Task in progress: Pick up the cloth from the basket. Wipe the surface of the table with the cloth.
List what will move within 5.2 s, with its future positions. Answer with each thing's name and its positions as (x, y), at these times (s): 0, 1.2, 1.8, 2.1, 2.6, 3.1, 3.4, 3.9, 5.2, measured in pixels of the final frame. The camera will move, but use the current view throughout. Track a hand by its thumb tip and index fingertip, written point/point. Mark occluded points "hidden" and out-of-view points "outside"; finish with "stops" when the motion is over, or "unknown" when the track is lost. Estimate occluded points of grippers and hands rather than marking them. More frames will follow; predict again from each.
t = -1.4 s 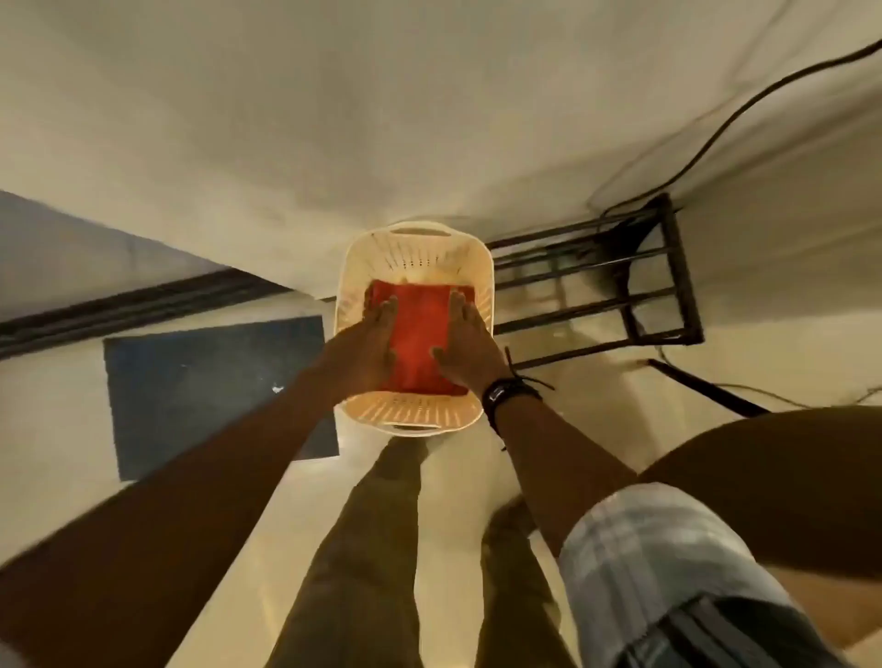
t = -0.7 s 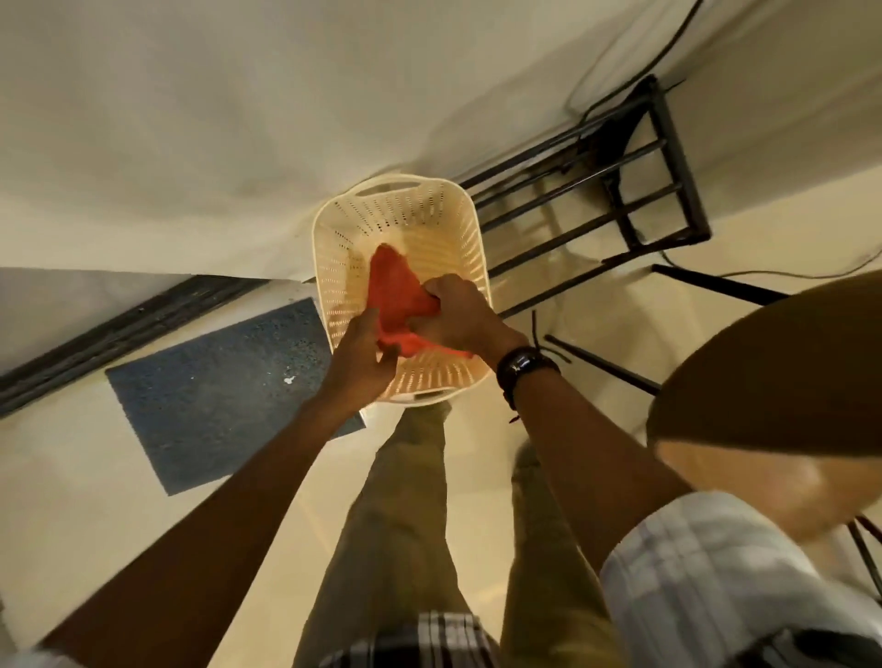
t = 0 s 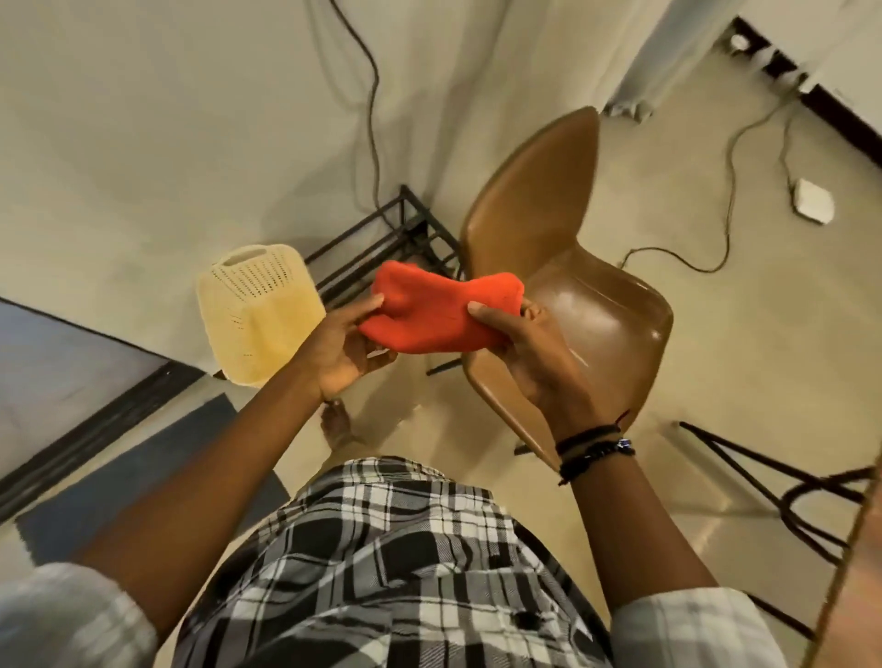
red cloth: (438, 310) (717, 600) outside outside outside outside outside outside outside
left hand: (383, 300)/(395, 299) (727, 548)/(786, 537) outside outside outside outside outside outside outside
right hand: (471, 313)/(469, 298) (688, 636)/outside outside outside outside outside outside outside outside

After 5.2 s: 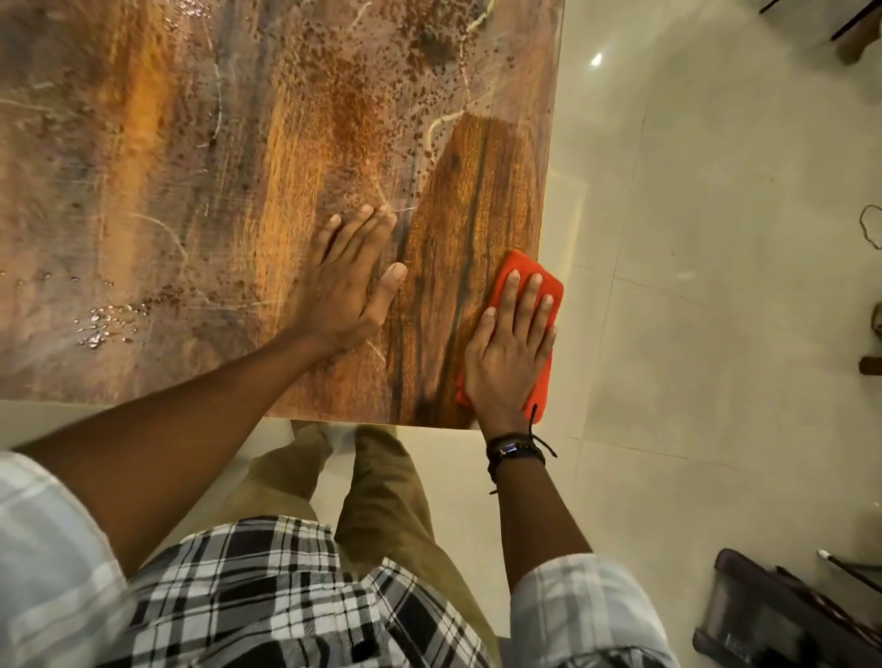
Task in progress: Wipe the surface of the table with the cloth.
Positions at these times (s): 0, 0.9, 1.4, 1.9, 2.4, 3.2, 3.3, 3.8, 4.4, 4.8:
red cloth: (511, 336) (470, 187) (437, 288) (507, 180) (531, 81) (486, 25) (484, 34) (456, 163) outside (471, 19)
left hand: (396, 262)/(387, 215) (379, 252)/(373, 212) (366, 232)/(370, 215) (392, 94)/(383, 53) (387, 98)/(384, 60) (380, 67)/(379, 54) (377, 65)/(376, 52) (387, 20)/(380, 21) (399, 18)/outside (394, 20)/outside
right hand: (496, 315)/(527, 279) (431, 163)/(457, 120) (390, 281)/(410, 231) (471, 157)/(496, 110) (496, 58)/(522, 14) outside (445, 13)/outside (414, 146)/(434, 93) outside (430, 4)/outside

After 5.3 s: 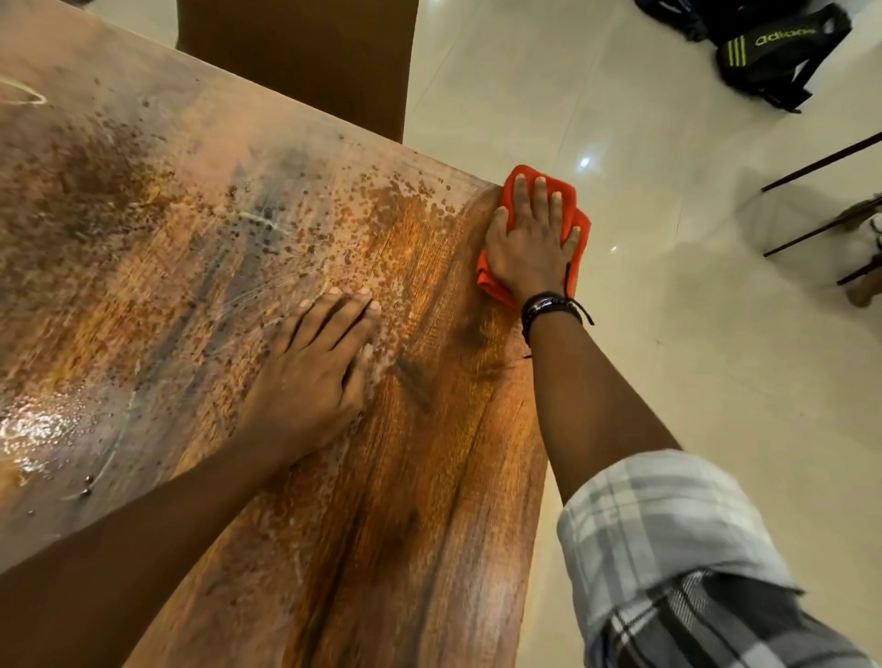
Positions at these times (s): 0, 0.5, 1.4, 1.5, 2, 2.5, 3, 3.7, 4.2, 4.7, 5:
red cloth: (533, 238) (537, 363) (452, 322) (454, 306) (467, 251) (464, 252) (425, 372) (443, 328) (390, 477) (373, 485) (325, 658)
left hand: (365, 352)/(372, 308) (363, 353)/(369, 312) (357, 353)/(365, 309) (358, 351)/(365, 308) (352, 362)/(365, 309) (349, 360)/(364, 305) (345, 367)/(361, 309) (343, 359)/(359, 312) (281, 518)/(302, 452) (272, 525)/(298, 455) (267, 527)/(295, 457)
right hand: (504, 210)/(528, 178) (511, 339)/(546, 298) (404, 305)/(427, 257) (414, 283)/(432, 236) (428, 232)/(450, 192) (425, 228)/(446, 187) (378, 358)/(399, 304) (399, 310)/(424, 264) (338, 455)/(366, 394) (320, 466)/(355, 406) (267, 632)/(305, 554)

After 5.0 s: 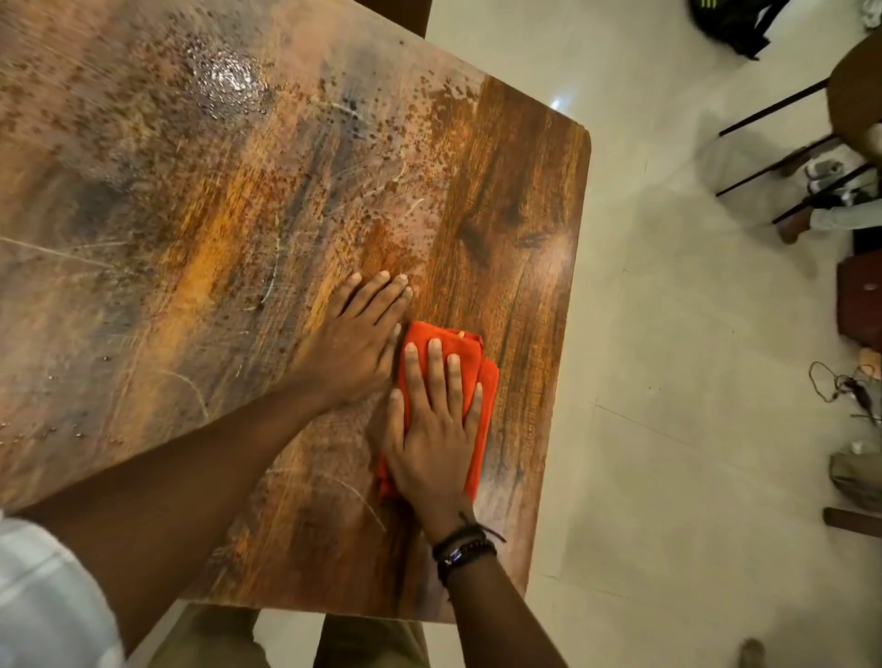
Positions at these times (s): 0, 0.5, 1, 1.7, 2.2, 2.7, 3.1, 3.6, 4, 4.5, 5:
red cloth: (440, 410) (458, 318) (445, 400) (405, 546) (396, 483) (408, 392) (357, 510) (385, 401) (367, 462) (445, 202) (414, 301)
left hand: (396, 328)/(401, 291) (392, 331)/(401, 292) (391, 330)/(399, 294) (332, 389)/(334, 339) (330, 389)/(341, 347) (325, 392)/(341, 347) (320, 396)/(341, 346) (322, 391)/(338, 346) (355, 263)/(357, 233) (359, 258)/(363, 216) (358, 256)/(360, 216)
right hand: (398, 398)/(418, 351) (424, 305)/(448, 265) (408, 383)/(431, 339) (356, 539)/(387, 483) (337, 457)/(367, 406) (380, 374)/(408, 333) (315, 485)/(347, 433) (349, 387)/(378, 343) (328, 441)/(359, 395) (418, 174)/(440, 146) (375, 286)/(402, 245)

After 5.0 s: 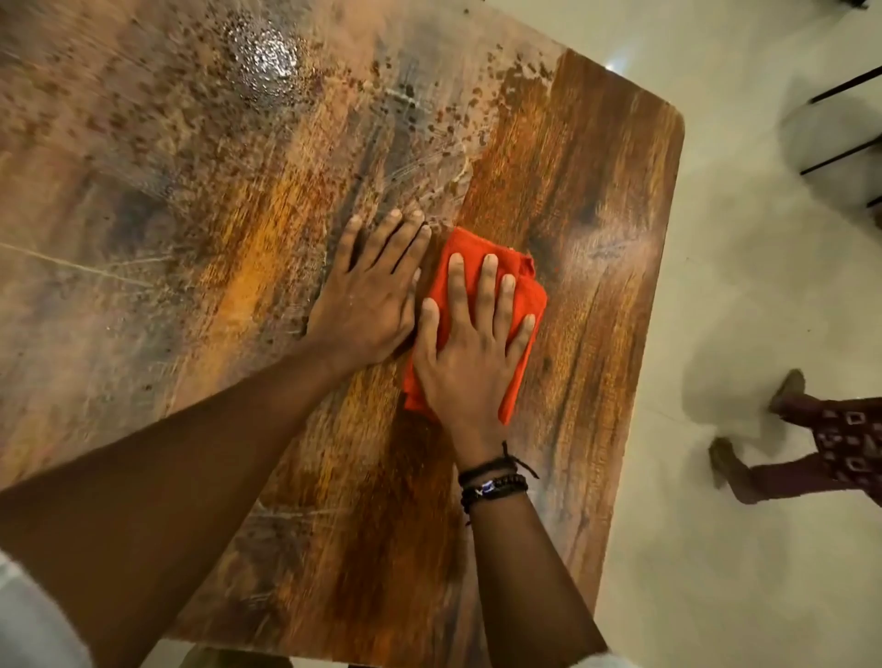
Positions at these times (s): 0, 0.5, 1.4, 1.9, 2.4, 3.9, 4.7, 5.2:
red cloth: (475, 326) (534, 117) (495, 133) (491, 149) (482, 152) (388, 389) (385, 356) (427, 582)
left hand: (415, 275)/(417, 226) (414, 284)/(420, 230) (413, 271)/(404, 216) (409, 272)/(403, 217) (404, 268)/(402, 219) (292, 357)/(307, 305) (285, 361)/(306, 307) (275, 362)/(297, 304)
right hand: (431, 309)/(463, 261) (507, 80)/(537, 48) (459, 105)/(485, 61) (451, 129)/(473, 85) (447, 121)/(473, 79) (340, 365)/(381, 316) (336, 335)/(374, 288) (397, 552)/(449, 504)

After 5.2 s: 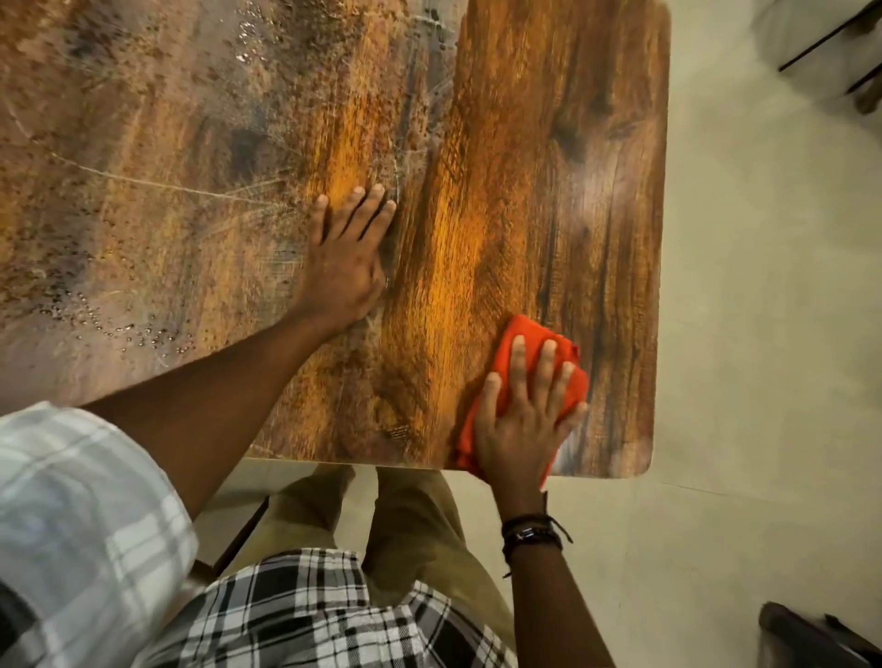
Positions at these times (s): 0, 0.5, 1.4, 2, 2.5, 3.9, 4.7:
red cloth: (522, 399) (408, 408) (377, 392) (394, 159) (367, 328) (405, 12) outside
left hand: (376, 248)/(385, 199) (376, 249)/(387, 203) (324, 240)/(335, 200) (309, 225)/(316, 177) (305, 187)/(296, 169) (322, 96)/(317, 54) (323, 93)/(316, 46)
right hand: (495, 382)/(527, 343) (368, 389)/(394, 344) (330, 380)/(357, 333) (356, 133)/(374, 92) (327, 314)/(345, 266) outside outside

